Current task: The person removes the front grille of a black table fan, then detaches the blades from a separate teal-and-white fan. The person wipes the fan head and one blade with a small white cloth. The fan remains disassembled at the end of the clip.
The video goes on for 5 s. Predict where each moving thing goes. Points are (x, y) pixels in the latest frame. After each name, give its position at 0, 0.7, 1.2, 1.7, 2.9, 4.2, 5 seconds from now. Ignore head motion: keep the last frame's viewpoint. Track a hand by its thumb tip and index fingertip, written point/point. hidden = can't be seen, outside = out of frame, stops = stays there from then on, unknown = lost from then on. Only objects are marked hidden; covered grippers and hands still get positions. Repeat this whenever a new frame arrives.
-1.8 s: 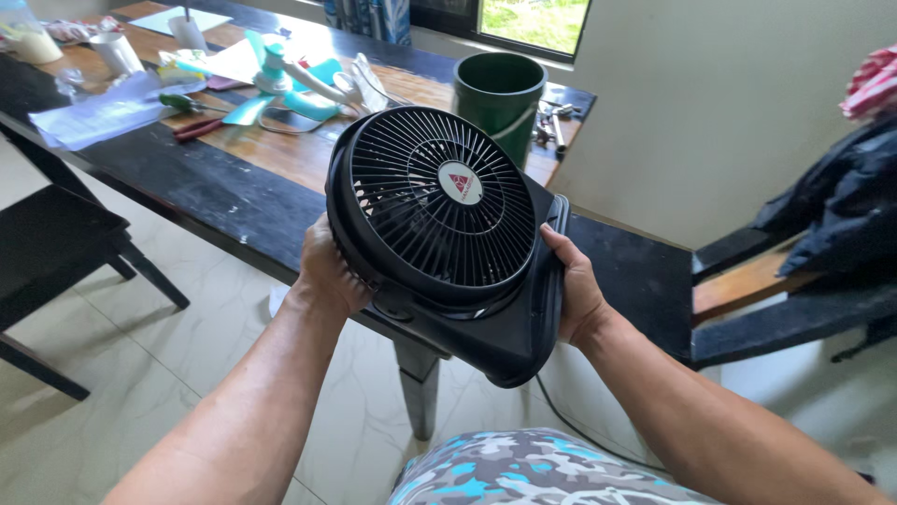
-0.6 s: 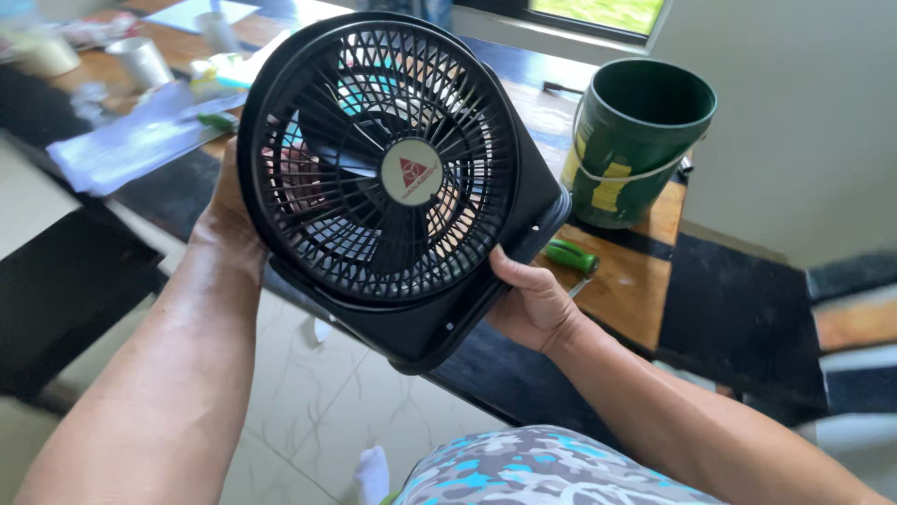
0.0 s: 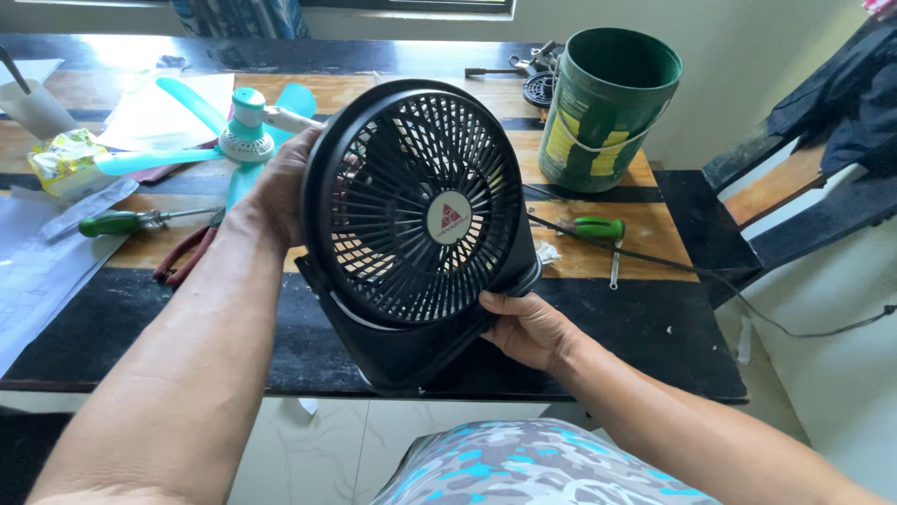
black table fan: (418, 231) (418, 237) (417, 230) (423, 244) (428, 244) (427, 258) (425, 264)
left hand: (337, 118)/(358, 140) (297, 133)/(347, 165) (353, 180)/(335, 155) (354, 194)/(338, 161) (360, 208)/(376, 208) (372, 231)/(382, 232) (362, 240)/(373, 242)
right hand: (485, 296)/(469, 276) (472, 281)/(462, 276) (489, 283)/(501, 320) (477, 210)/(473, 172) (510, 165)/(480, 178) (459, 153)/(461, 184) (465, 153)/(459, 192)

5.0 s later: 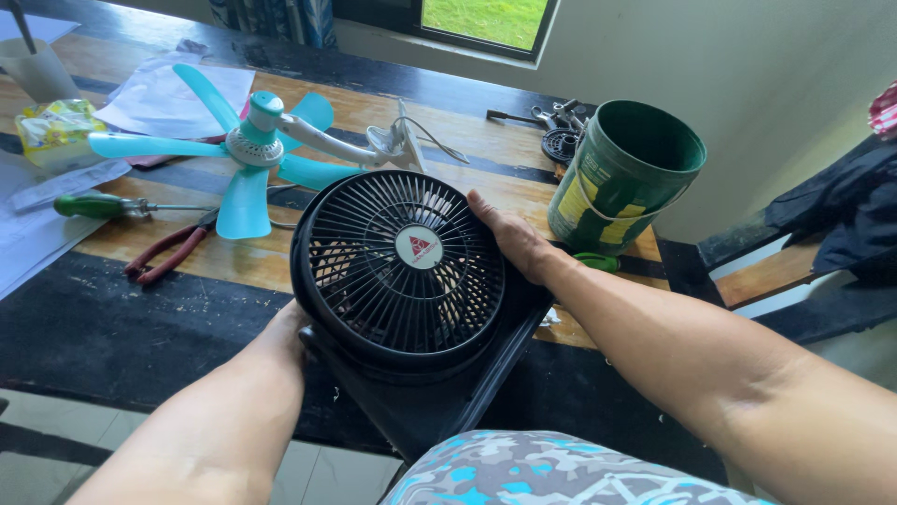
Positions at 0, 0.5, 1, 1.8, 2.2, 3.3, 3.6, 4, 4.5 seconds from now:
left hand: (347, 261)/(357, 264) (353, 265)/(363, 268) (355, 265)/(366, 269) (363, 267)/(373, 272) (365, 266)/(375, 273) (364, 262)/(375, 270) (359, 262)/(370, 270) (335, 270)/(347, 278) (312, 283)/(325, 291)

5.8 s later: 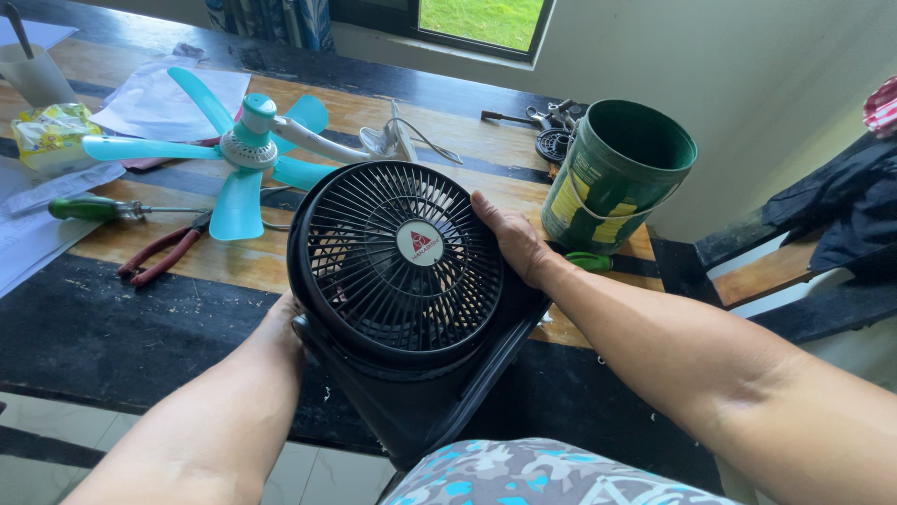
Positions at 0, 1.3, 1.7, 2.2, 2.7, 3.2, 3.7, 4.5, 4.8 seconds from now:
black table fan: (409, 289) (410, 290) (409, 290) (407, 292) (407, 294) (406, 295) (410, 299) (535, 287) (597, 276)
left hand: (312, 279)/(326, 287) (333, 265)/(348, 274) (336, 264)/(352, 274) (337, 264)/(354, 274) (337, 260)/(354, 270) (321, 250)/(340, 263) (268, 248)/(331, 263) (485, 302)/(445, 219) (551, 291)/(515, 202)
right hand: (478, 190)/(461, 229) (481, 192)/(464, 231) (479, 192)/(463, 231) (476, 192)/(461, 231) (475, 193)/(461, 235) (474, 196)/(458, 231) (480, 199)/(463, 225) (632, 262)/(627, 254) (663, 231)/(676, 218)

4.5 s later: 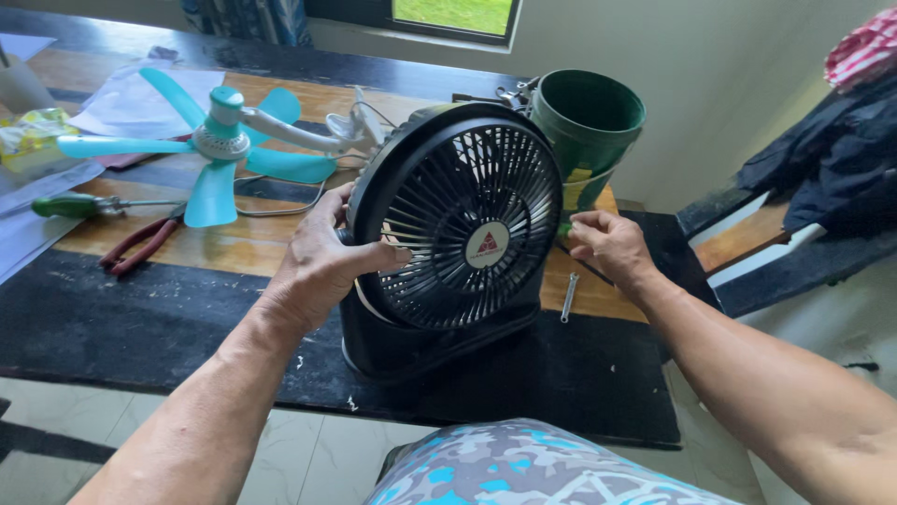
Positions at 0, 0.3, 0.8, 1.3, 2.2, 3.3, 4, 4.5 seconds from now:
black table fan: (455, 241) (504, 229) (515, 220) (559, 183) (669, 143) (619, 151) (612, 146) (610, 144)
green-handled screwdriver: hidden hidden hidden hidden (564, 219) (538, 240) (543, 245) (549, 242)
left hand: (400, 255)/(371, 186) (460, 239)/(434, 163) (491, 234)/(450, 155) (545, 181)/(512, 115) (563, 229)/(570, 204) (500, 256)/(513, 235) (504, 267)/(514, 235) (505, 270)/(512, 238)
right hand: (574, 220)/(571, 215) (604, 188)/(619, 177) (577, 156)/(563, 162) (710, 115)/(619, 138) (725, 141)/(780, 111) (639, 138)/(708, 121) (621, 136)/(692, 115) (631, 135)/(684, 115)

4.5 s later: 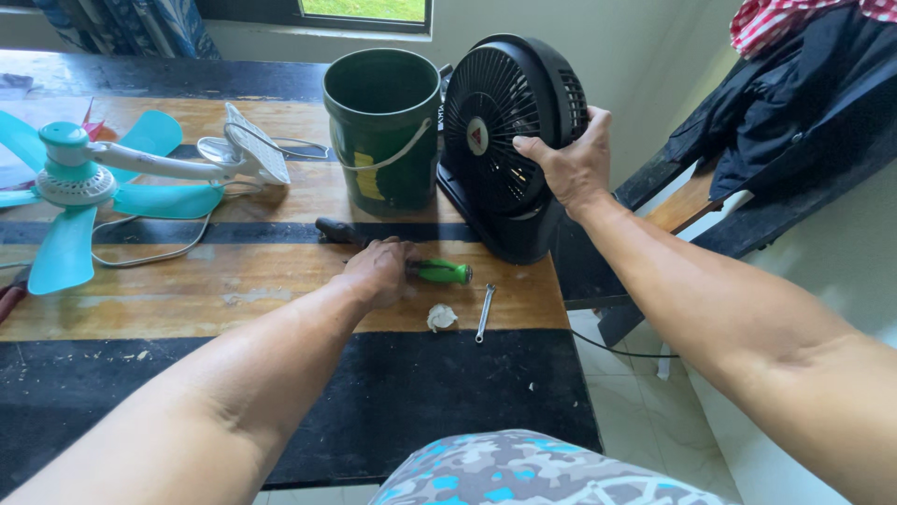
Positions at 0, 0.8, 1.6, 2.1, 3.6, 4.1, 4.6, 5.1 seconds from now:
teal-and-white fan: (78, 174) (78, 174) (78, 174) (4, 179) (18, 95) (24, 102) outside (16, 106)
teal fan blade: hidden hidden hidden hidden (105, 108) (121, 102) (66, 142) (124, 139)
green-handled screwdriver: (436, 271) (417, 275) (417, 275) (417, 275) (417, 275) (417, 275) hidden hidden
left hand: (411, 293)/(417, 256) (282, 322)/(291, 288) (53, 283)/(57, 247) outside outside outside outside outside
right hand: (518, 140)/(576, 112) (405, 202)/(408, 166) (141, 211)/(152, 202) (76, 190)/(76, 141) (22, 166)/(41, 171) (63, 185)/(65, 195) (71, 185)/(88, 185) (50, 176)/(45, 198)

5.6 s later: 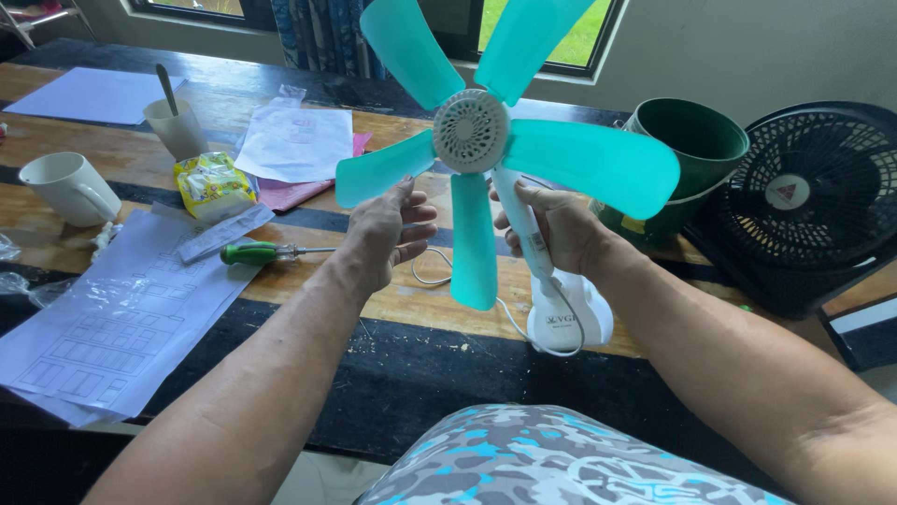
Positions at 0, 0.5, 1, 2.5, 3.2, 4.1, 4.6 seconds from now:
teal-and-white fan: (472, 133) (441, 112) (411, 151) (409, 187) (417, 179) (382, 179) (421, 176)
teal fan blade: (596, 161) (558, 146) (510, 98) (491, 221) (490, 216) (507, 228) (542, 308)
left hand: (406, 176)/(423, 199) (461, 149)/(455, 152) (431, 192)/(435, 190) (430, 217)/(383, 168) (439, 227)/(414, 154) (404, 217)/(378, 157) (442, 192)/(419, 158)
right hand: (521, 181)/(499, 197) (490, 168)/(474, 181) (455, 193)/(451, 201) (477, 212)/(476, 217) (434, 187)/(450, 196) (444, 198)/(447, 201) (523, 280)/(509, 270)

